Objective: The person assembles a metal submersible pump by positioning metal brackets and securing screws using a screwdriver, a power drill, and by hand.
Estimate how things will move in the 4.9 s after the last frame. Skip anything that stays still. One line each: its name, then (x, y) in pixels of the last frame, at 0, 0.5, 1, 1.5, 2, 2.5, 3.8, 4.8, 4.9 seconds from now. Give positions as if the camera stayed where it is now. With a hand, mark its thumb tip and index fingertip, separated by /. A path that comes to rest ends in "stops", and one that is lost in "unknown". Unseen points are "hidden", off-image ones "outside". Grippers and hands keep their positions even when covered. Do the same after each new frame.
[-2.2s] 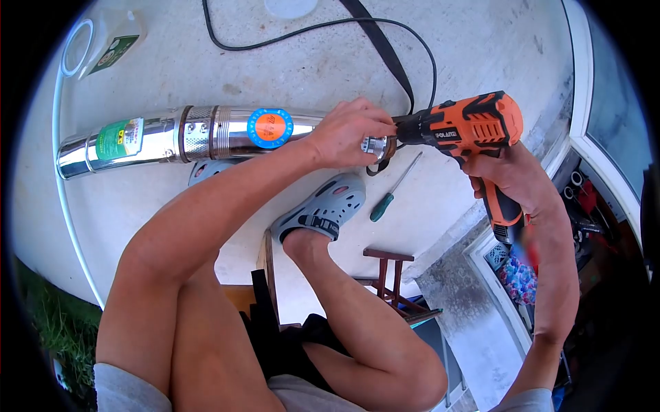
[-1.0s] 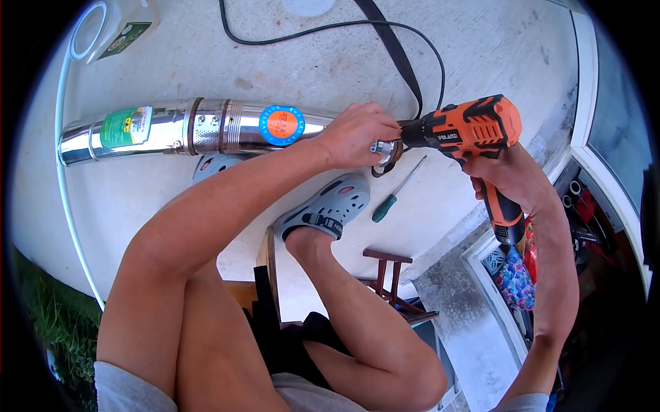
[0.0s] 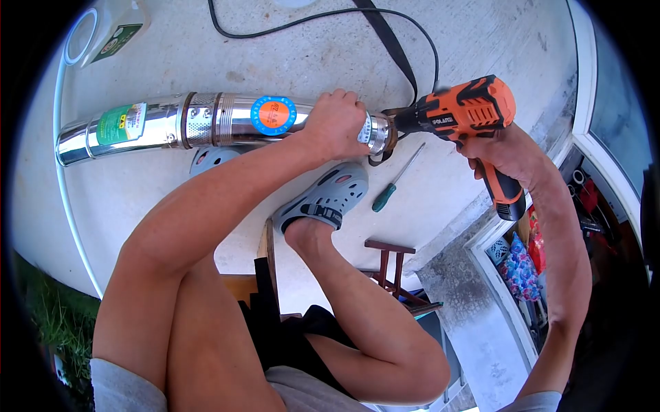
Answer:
stainless steel submersible pump: (221, 119) (221, 119) (220, 120) (222, 120) (239, 114) (229, 116) (215, 126) (210, 117) (211, 114)
orange and black cordless drill: (470, 122) (471, 120) (469, 116) (529, 132) (419, 236) (378, 231) (377, 229) (374, 234) (374, 234)
left hand: (360, 146)/(352, 118) (360, 145)/(353, 118) (360, 146)/(353, 117) (360, 150)/(357, 116) (228, 140)/(236, 79) (187, 153)/(208, 97) (190, 148)/(196, 105) (204, 122)/(194, 91) (203, 119)/(196, 90)
right hand: (463, 151)/(456, 143) (470, 150)/(454, 134) (465, 146)/(456, 133) (525, 171)/(509, 141) (428, 236)/(425, 218) (387, 233)/(379, 231) (401, 222)/(401, 227) outside outside

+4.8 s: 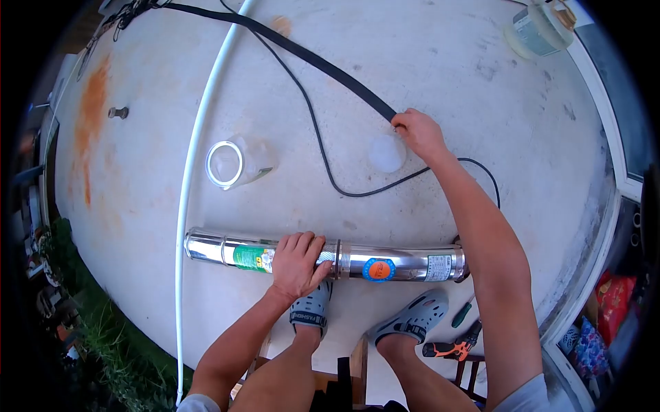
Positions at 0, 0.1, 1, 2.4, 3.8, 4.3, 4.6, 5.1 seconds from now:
stainless steel submersible pump: (335, 260) (333, 259) (336, 243) (331, 239) (330, 238) (331, 238) (332, 237) (341, 241)
left hand: (331, 263)/(322, 238) (331, 261)/(324, 237) (321, 250)/(318, 239) stops
right hand: (400, 127)/(396, 124) (397, 128)/(394, 129) (354, 264)/(353, 257) (346, 270)/(344, 264) (344, 269)/(345, 264) (344, 271)/(345, 264) (357, 283)/(360, 267) (454, 357)/(453, 359)

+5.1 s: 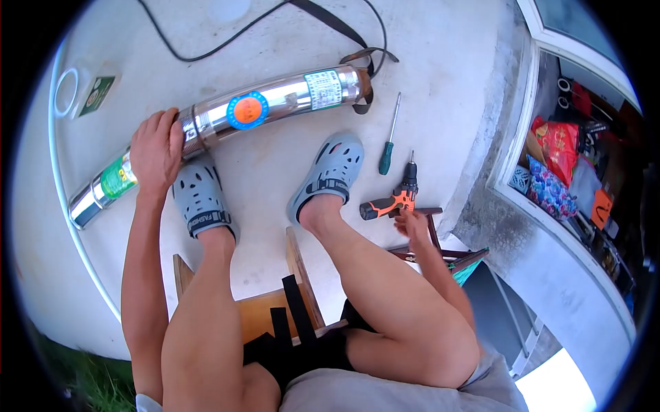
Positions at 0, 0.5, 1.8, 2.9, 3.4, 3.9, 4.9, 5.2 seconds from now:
stainless steel submersible pump: (211, 123) (210, 123) (194, 130) stops
orange and black cordless drill: (398, 200) (398, 200) (251, 135) (285, 115) (331, 114) (325, 129) (306, 151) (304, 147)
small screw: hidden hidden hidden hidden hidden (200, 102) (204, 121) (212, 124)
left hand: (175, 123)/(173, 110) (174, 124)/(174, 110) (180, 127)/(169, 117) (184, 104)/(178, 108) (207, 74)/(202, 71) (192, 100)/(199, 94) (196, 122)/(203, 116) (207, 132)/(210, 120)
right hand: (400, 210)/(399, 214) (396, 206)/(386, 205) (300, 213)/(259, 116) (293, 170)/(288, 150) (320, 167)/(311, 145) (311, 185)/(298, 157) (304, 205)/(289, 176) (304, 200)/(291, 175)

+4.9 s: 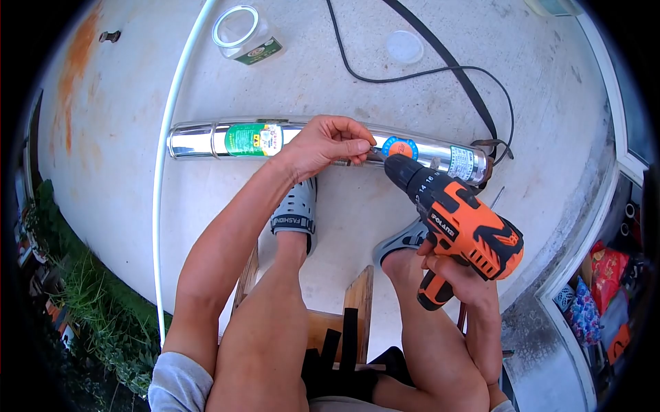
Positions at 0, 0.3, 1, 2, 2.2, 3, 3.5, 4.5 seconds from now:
orange and black cordless drill: (461, 226) (460, 219) (421, 206) (355, 197) (359, 195) (311, 194) (492, 225) (472, 270)
left hand: (367, 146)/(372, 143) (367, 158)/(374, 149) (363, 161)/(364, 152) (325, 169)/(326, 122) (325, 166)/(326, 122) (323, 164)/(324, 123) (324, 163)/(327, 119) (324, 168)/(329, 117)
right hand: (431, 263)/(430, 235) (433, 259)/(431, 235) (421, 246)/(421, 229) (411, 243)/(407, 217) (402, 247)/(413, 223) (385, 242)/(388, 215) (481, 259)/(489, 236) (457, 276)/(476, 270)

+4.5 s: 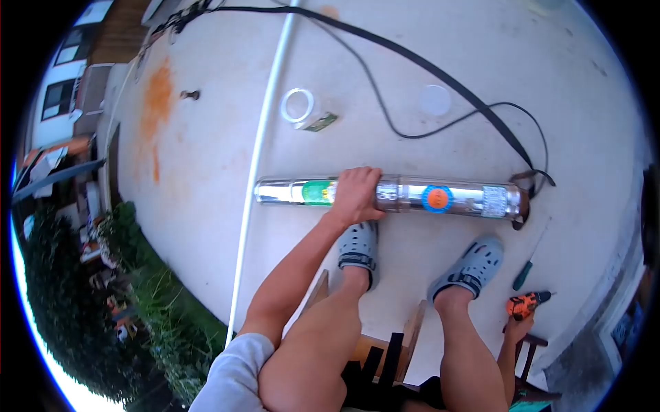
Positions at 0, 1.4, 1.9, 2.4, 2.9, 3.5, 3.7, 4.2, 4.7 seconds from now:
stainless steel submersible pump: (394, 194) (390, 196) (399, 195) (417, 195) (417, 194) (440, 165) (475, 148) hidden hidden
orange and black cordless drill: (524, 305) (536, 297) (536, 297) (536, 297) (536, 297) (536, 297) (536, 297) (536, 297) hidden
left hand: (380, 212)/(380, 171) (386, 215)/(379, 165) (402, 172)/(400, 139) (396, 221)/(413, 172) (401, 213)/(415, 175) (415, 198)/(428, 154) (437, 191)/(449, 129) (523, 232)/(523, 105) (342, 261)/(400, 144)
right hand: (514, 314)/(533, 308) (528, 208)/(513, 208) (528, 207)/(511, 210) (527, 201)/(514, 207) (525, 193)/(516, 196) (588, 161)/(574, 151) unknown

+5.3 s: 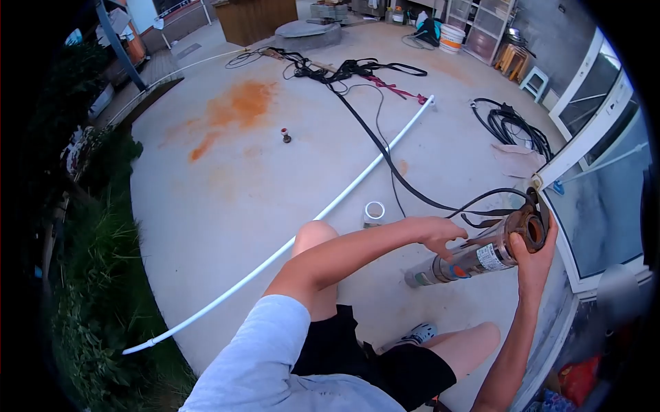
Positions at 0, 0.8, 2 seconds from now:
stainless steel submersible pump: (469, 262) (465, 248) (445, 257)
left hand: (446, 262)/(463, 239) (407, 257)/(428, 240) (407, 261)/(412, 252)
right hand: (515, 232)/(542, 206) (524, 233)/(552, 210) (517, 193)/(528, 182)

